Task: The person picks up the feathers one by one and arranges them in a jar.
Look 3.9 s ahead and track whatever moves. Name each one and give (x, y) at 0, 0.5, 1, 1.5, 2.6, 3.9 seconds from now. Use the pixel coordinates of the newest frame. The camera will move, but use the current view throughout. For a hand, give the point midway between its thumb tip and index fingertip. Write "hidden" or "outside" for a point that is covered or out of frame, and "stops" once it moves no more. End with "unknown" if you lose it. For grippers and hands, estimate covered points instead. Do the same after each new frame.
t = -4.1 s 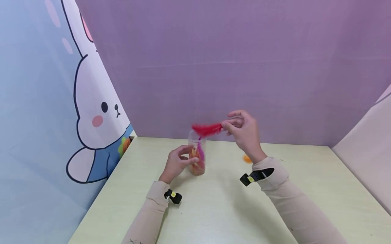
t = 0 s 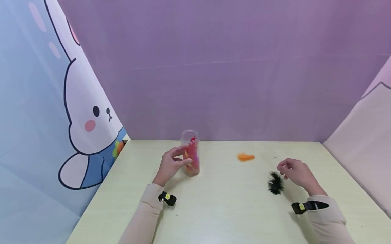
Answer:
fluffy black feather: (276, 183) (275, 184) (274, 182) (272, 172) (267, 167) (233, 134)

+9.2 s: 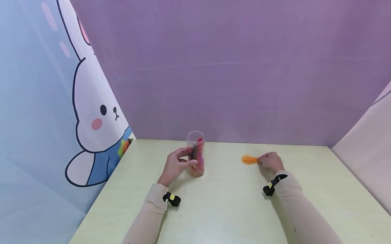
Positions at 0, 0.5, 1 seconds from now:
orange feather: (249, 160) (247, 151) (237, 138)
right hand: (259, 161) (255, 147) (246, 134)

